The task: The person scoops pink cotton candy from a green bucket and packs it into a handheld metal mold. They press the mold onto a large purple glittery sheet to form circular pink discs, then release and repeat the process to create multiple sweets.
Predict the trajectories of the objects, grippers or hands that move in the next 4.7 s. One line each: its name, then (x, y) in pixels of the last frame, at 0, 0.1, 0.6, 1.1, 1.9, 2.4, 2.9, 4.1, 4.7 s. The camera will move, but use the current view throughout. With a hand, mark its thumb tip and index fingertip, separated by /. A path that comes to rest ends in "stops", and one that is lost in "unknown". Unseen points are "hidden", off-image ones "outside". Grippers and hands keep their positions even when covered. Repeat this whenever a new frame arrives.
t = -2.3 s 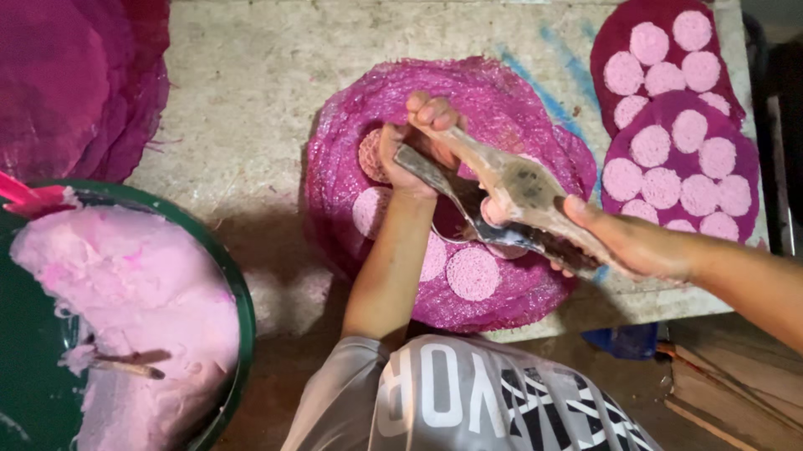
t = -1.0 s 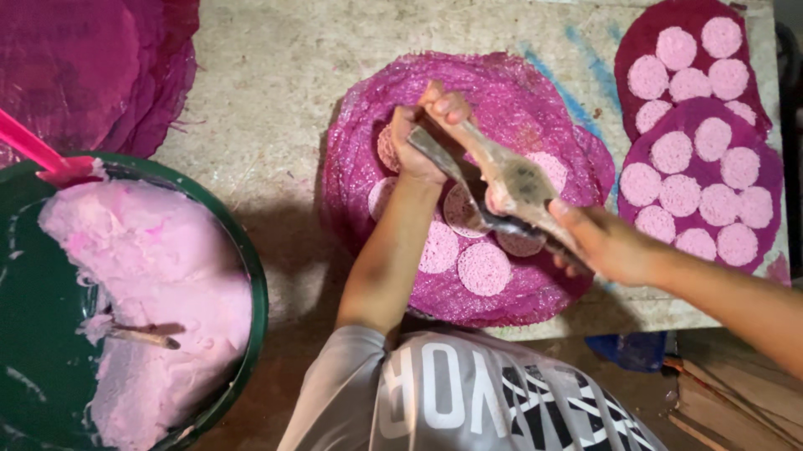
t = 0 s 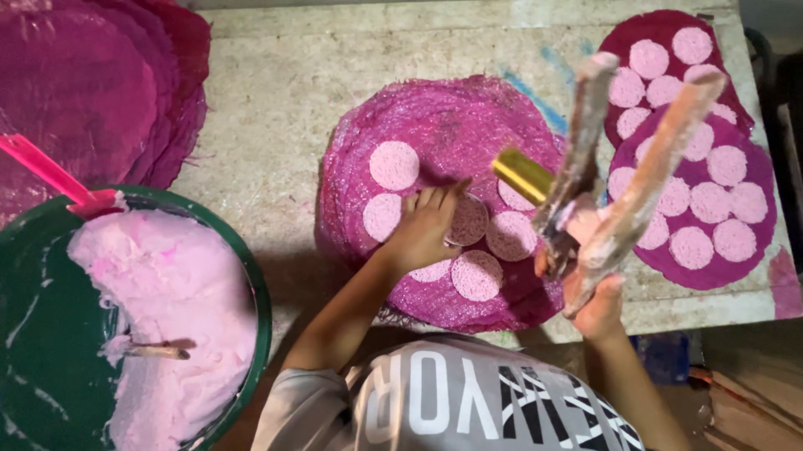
metal dough press with brass nozzle: (600, 213) (607, 221) (628, 221) (506, 184) (464, 152) (441, 145) (458, 135) (680, 250) (716, 278)
white plastic ring mold: (462, 219) (463, 219) (447, 157) (438, 171) (438, 171) (438, 171) (438, 171) (483, 148) (492, 163)
left hand: (460, 254)/(459, 178) (463, 253)/(457, 176) (448, 185)/(444, 131) (427, 120)/(447, 94) (349, 91)/(372, 103) (327, 69)/(354, 87) (351, 64)/(373, 76) (470, 181)/(489, 106) (505, 211)/(531, 125)
right hand: (627, 280)/(560, 229) (636, 295)/(572, 239) (653, 297)/(598, 242) (563, 215)/(517, 239) (497, 148)/(520, 191) (477, 151)/(492, 187) (494, 133)/(511, 174) (687, 296)/(632, 277) (709, 338)/(658, 314)

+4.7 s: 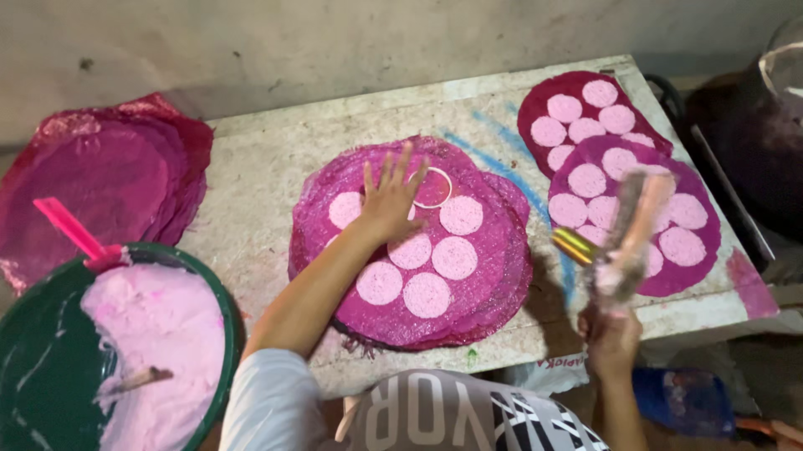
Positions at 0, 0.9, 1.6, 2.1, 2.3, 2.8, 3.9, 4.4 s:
metal dough press with brass nozzle: (621, 257) outside (126, 388) outside outside outside outside outside
white plastic ring mold: (430, 188) (430, 188) (430, 188) (335, 146) (140, 247) (189, 292) (344, 222) (118, 357)
wooden-handled knife: (141, 380) (141, 380) (141, 380) (141, 380) (141, 380) (141, 380) (141, 380) (86, 400)
left hand: (427, 225)/(429, 152) outside (144, 421)/(166, 387) outside/(71, 449) outside/(69, 447) outside/(86, 438) outside/(49, 443) outside
right hand: (624, 311)/(590, 304) outside (320, 165)/(312, 143) (342, 166)/(350, 157) (182, 267)/(172, 274) (239, 312)/(236, 305) (366, 213)/(364, 202) (113, 404)/(92, 392)

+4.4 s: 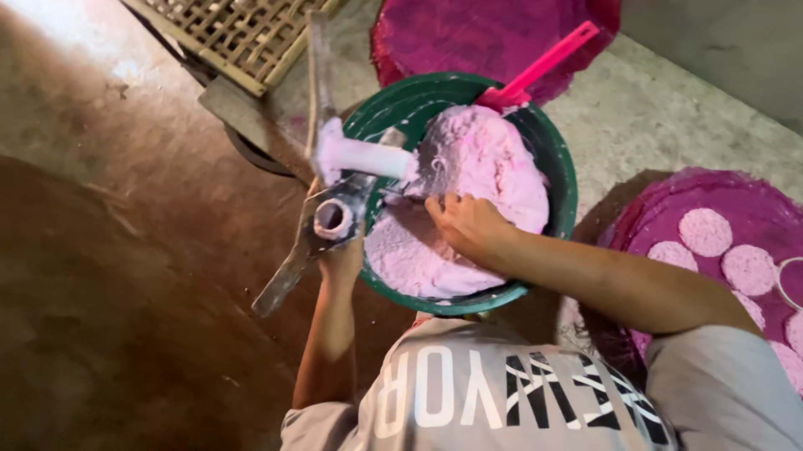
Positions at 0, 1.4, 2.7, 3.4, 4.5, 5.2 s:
metal dough press with brass nozzle: (331, 207) (325, 175) (350, 187) (379, 201) (328, 167) (363, 152)
wooden-handled knife: (420, 200) (503, 224) (489, 201) (474, 203) (473, 184) (433, 202)
left hand: (352, 214)/(342, 194) (350, 184)/(327, 147) (380, 193)/(380, 183) (397, 213)/(392, 170) (361, 163)/(346, 142) (381, 148)/(353, 99)
right hand: (449, 225)/(441, 202) (519, 241)/(496, 228) (547, 227)/(519, 200) (518, 230)/(512, 219) (508, 236)/(476, 176) (454, 228)/(446, 197)

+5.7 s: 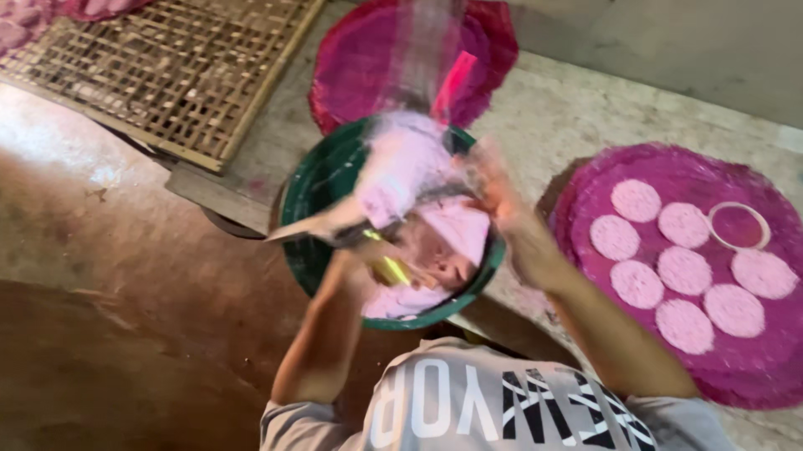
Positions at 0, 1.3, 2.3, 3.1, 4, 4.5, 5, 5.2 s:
metal dough press with brass nozzle: (383, 207) outside outside (715, 259) (690, 211) (668, 211) (683, 208) (661, 202)
magenta mesh sheet with pink discs: (684, 269) (682, 257) (658, 231) (674, 218) stops
stack of magenta mesh sheets: (678, 277) (683, 265) (659, 241) (673, 230) stops
left hand: (383, 233)/(385, 220) (723, 168)/(716, 140) (576, 267)/(555, 232) (649, 151)/(686, 140) (610, 138)/(623, 136) (598, 126)/(618, 125) (610, 130)/(628, 129) (610, 114)/(639, 111)
right hand: (495, 218)/(475, 151) outside (785, 364)/(737, 319) (793, 261)/(716, 289) (753, 202)/(756, 258) (733, 205)/(721, 256) (734, 208)/(724, 251) (736, 210)/(705, 235)

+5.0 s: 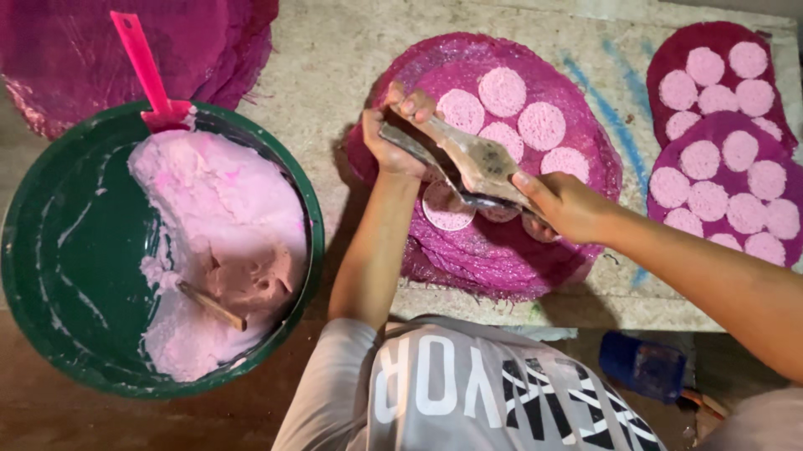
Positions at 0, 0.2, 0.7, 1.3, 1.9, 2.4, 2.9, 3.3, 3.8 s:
metal dough press with brass nozzle: (483, 167) (460, 167) (605, 226) (422, 92) (248, 138) stops
white plastic ring mold: (448, 204) (448, 204) (444, 217) (361, 310) (337, 317) (367, 325) stops
magenta mesh sheet with pink discs: (498, 150) (498, 150) (498, 150) (498, 150) (498, 150) (470, 180) (471, 173) (475, 175) (569, 197)
left hand: (371, 106)/(389, 102) (357, 93)/(390, 80) (463, 251)/(424, 196) (375, 333)/(342, 297) (346, 310)/(336, 284) (385, 169)/(376, 146) (400, 153)/(396, 143) (394, 159)/(406, 140) (549, 137)/(576, 116)
right hand: (511, 178)/(516, 218) (507, 188)/(498, 204) (632, 303)/(575, 250) (438, 196)/(440, 168) (279, 181)/(291, 132) (571, 243)/(593, 228) (575, 224)/(586, 223) (585, 219)/(606, 202) (750, 238)/(758, 229)

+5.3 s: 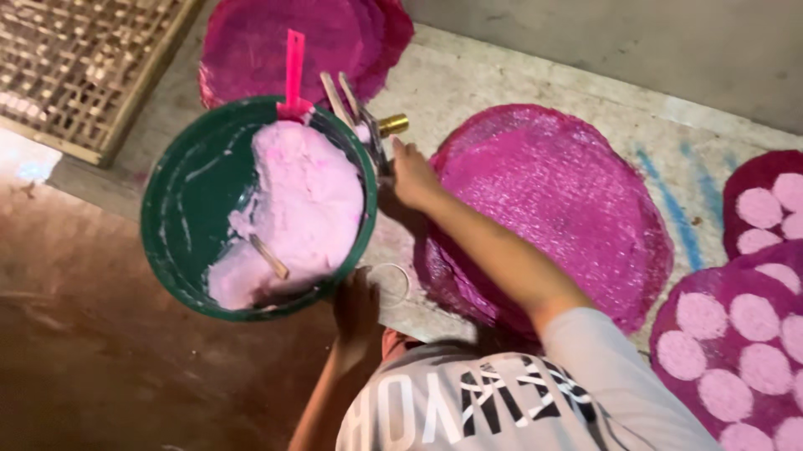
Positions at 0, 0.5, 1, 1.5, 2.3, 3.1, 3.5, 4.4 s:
metal dough press with brass nozzle: (366, 130) (346, 91) (539, 121) (502, 212) (485, 185) (495, 184) (502, 190) (648, 260)
white plastic ring mold: (388, 284) (378, 281) (446, 221) (457, 213) (457, 213) (457, 213) (457, 213) (477, 194)
left hand: (371, 284)/(361, 270) (370, 275)/(367, 271) (443, 207)/(437, 194) (398, 128)/(433, 138) (401, 121)/(422, 136) (410, 117)/(429, 131) (430, 156)/(462, 173) (474, 226)/(459, 149)
right hand: (386, 174)/(395, 132) (354, 135)/(356, 130) (552, 157)/(523, 168) (540, 207)/(533, 255) (512, 185)/(524, 215) (519, 185)/(532, 220) (541, 199)/(543, 239) (652, 309)/(601, 302)

